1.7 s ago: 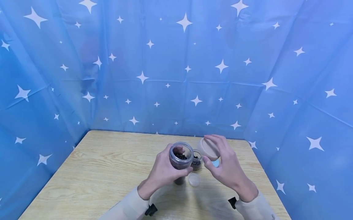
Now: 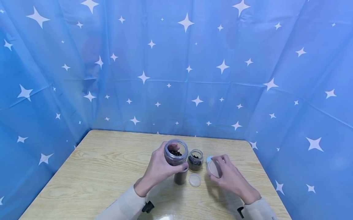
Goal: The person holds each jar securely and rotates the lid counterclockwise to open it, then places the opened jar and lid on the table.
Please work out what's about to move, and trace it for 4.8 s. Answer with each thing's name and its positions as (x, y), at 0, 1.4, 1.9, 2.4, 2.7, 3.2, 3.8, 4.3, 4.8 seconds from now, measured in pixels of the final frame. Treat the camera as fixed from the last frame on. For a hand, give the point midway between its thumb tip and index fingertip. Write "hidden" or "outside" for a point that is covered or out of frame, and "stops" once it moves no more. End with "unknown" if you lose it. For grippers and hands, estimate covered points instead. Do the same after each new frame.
wide glass jar with dark contents: (176, 153) (170, 151) (169, 151) (167, 150) (166, 149) (162, 148) (158, 150) (156, 153) (156, 156)
large beige jar lid: (215, 169) (213, 177) stops
left hand: (187, 155) (182, 153) (180, 152) (178, 151) (176, 151) (172, 150) (167, 153) (164, 156) (163, 158)
right hand: (215, 168) (213, 178) (213, 180) (213, 180) (212, 180) (213, 176) (213, 168) (214, 164) (215, 164)

